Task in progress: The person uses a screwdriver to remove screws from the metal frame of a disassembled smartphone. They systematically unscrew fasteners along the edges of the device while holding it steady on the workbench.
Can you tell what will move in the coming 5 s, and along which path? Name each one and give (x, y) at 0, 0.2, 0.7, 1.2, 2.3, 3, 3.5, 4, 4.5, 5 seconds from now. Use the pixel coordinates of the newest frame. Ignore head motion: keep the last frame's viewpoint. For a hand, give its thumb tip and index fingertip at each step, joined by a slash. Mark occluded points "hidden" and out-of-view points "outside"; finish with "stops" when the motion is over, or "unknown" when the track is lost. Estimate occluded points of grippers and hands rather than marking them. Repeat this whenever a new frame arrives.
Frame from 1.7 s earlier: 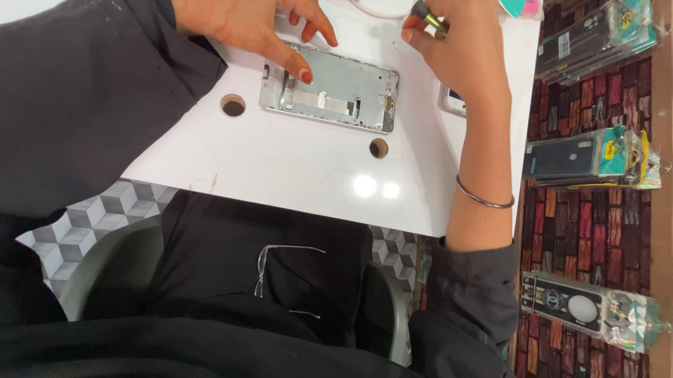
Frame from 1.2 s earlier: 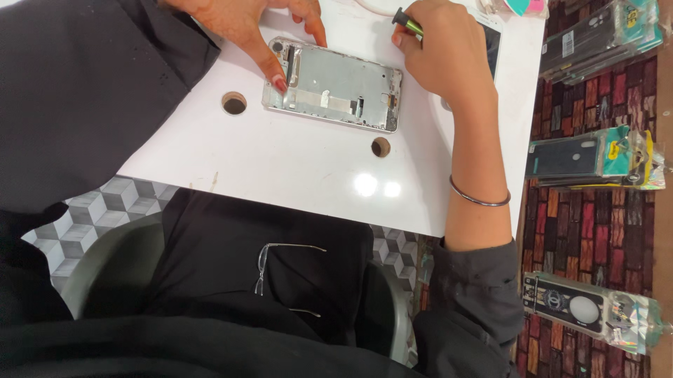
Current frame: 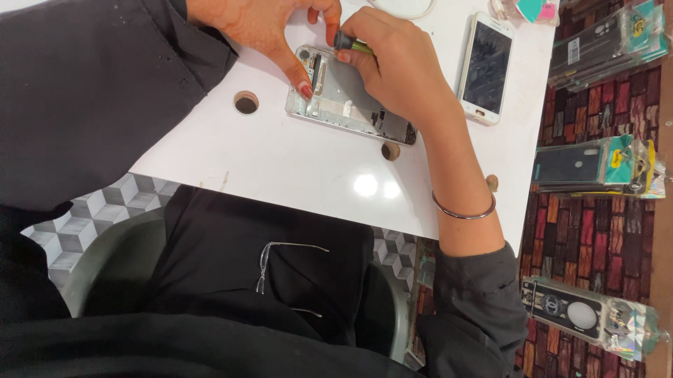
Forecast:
green and black screwdriver: (357, 45) (362, 43) (440, 11) (417, 25) (404, 29) stops
left hand: (300, 100)/(324, 41) (301, 99)/(326, 46) (335, 58)/(331, 35) (339, 45)/(334, 36) stops
right hand: (341, 52)/(348, 40) (344, 47)/(348, 36) outside/(426, 11) (396, 14)/(384, 17) (370, 19)/(376, 21) (371, 21)/(374, 21) (369, 22)/(380, 24) (375, 24)/(379, 23) stops

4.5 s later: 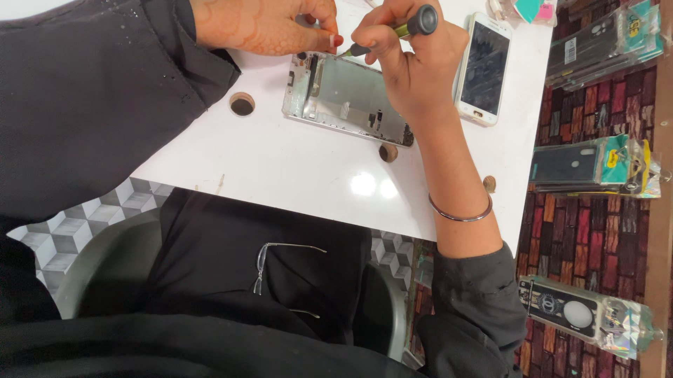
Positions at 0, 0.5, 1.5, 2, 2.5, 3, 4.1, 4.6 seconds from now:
green and black screwdriver: (397, 33) (398, 32) (399, 32) (398, 33) (420, 31) (423, 31) (418, 32) (413, 29)
left hand: (331, 46)/(325, 39) (334, 50)/(327, 41) (330, 53)/(329, 40) (331, 56)/(331, 42) (325, 71)/(328, 50) (323, 71)/(326, 55) (322, 68)/(324, 58) (332, 61)/(331, 54)
right hand: (368, 22)/(374, 26) (368, 24)/(376, 24) (370, 33)/(378, 24) (367, 35)/(376, 27) (397, 35)/(403, 16) (398, 33)/(403, 19) (393, 29)/(397, 17) (388, 21)/(394, 15)

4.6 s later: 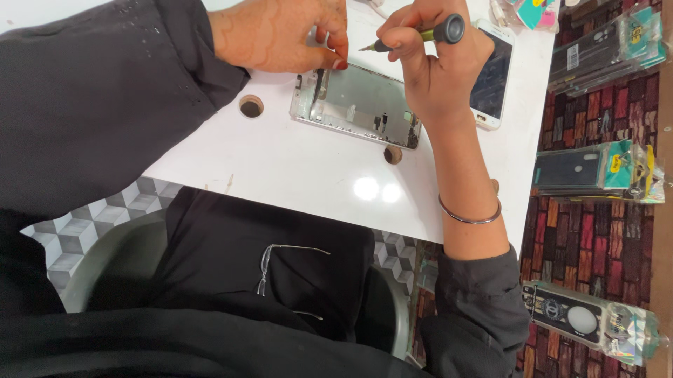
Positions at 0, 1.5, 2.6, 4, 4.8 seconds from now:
disassembled silver smartphone frame: (356, 103) (356, 104) (350, 104) (407, 69) (370, 65)
green and black screwdriver: (419, 37) (415, 40) (359, 64) (443, 30) (403, 71)
left hand: (339, 67)/(338, 60) (318, 59)/(337, 51) (315, 68)/(336, 36) (323, 97)/(346, 38) (326, 106)/(347, 34)
right hand: (395, 29)/(400, 24) (387, 32)/(404, 26) (345, 157)/(343, 48) (425, 30)/(431, 39) (374, 80)/(400, 68)

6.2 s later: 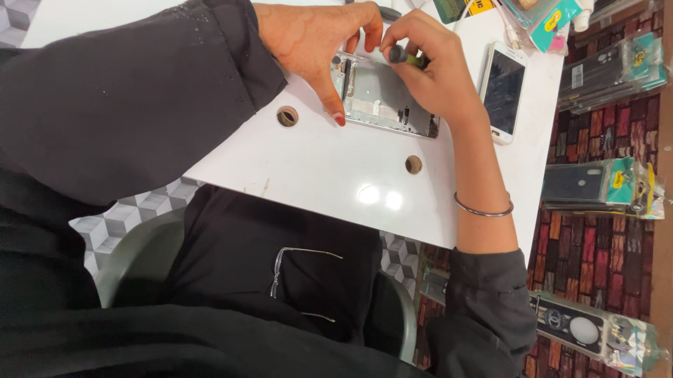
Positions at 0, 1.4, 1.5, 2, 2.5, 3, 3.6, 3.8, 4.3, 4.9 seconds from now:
green and black screwdriver: (410, 59) (444, 41) (451, 40) (429, 50) stops
left hand: (348, 113)/(378, 48) (356, 100)/(380, 53) (356, 100)/(381, 53) (359, 94)/(382, 54) (354, 91)/(377, 58) (355, 86)/(377, 58) (342, 80)/(363, 61) (345, 80)/(365, 64) (346, 48)/(364, 40) (351, 39)/outside
right hand: (393, 60)/(390, 48) (440, 32)/(417, 36) (442, 26)/(421, 25) (430, 35)/(404, 43) (428, 34)/(403, 33) (428, 34)/(401, 35) (430, 32)/(403, 32) (428, 32)/(400, 37) (422, 36)/(398, 39) (420, 29)/(401, 37)

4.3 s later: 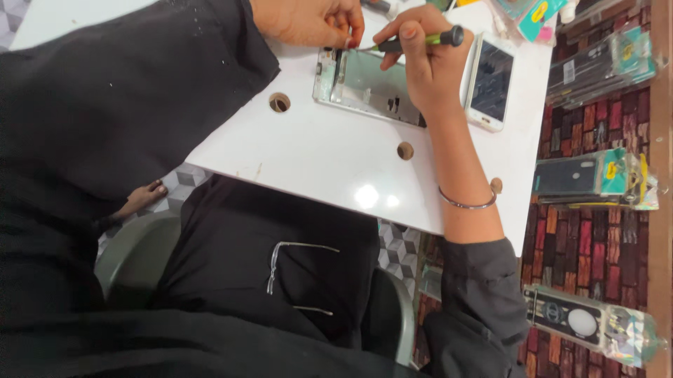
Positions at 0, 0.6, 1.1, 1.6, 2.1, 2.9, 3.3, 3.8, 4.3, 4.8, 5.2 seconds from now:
green and black screwdriver: (419, 41) (422, 42) (424, 42) (427, 55) (429, 38) (418, 14) (415, 14) (394, 6) (400, 7) (393, 6) (394, 6)
left hand: (340, 46)/(357, 37) (345, 37)/outside (343, 37)/outside (349, 49)/(382, 14) (351, 48)/(379, 9) (347, 44)/(379, 2) (345, 42)/outside (351, 48)/(381, 3) (342, 42)/(378, 6) stops
right hand: (412, 28)/(389, 33) (409, 22)/(392, 31) (413, 23)/(394, 35) (401, 35)/(391, 50) (389, 36)/(409, 6) (384, 34)/(401, 9) (381, 36)/(396, 11) (370, 37)/outside (386, 24)/outside (376, 22)/outside (379, 25)/outside

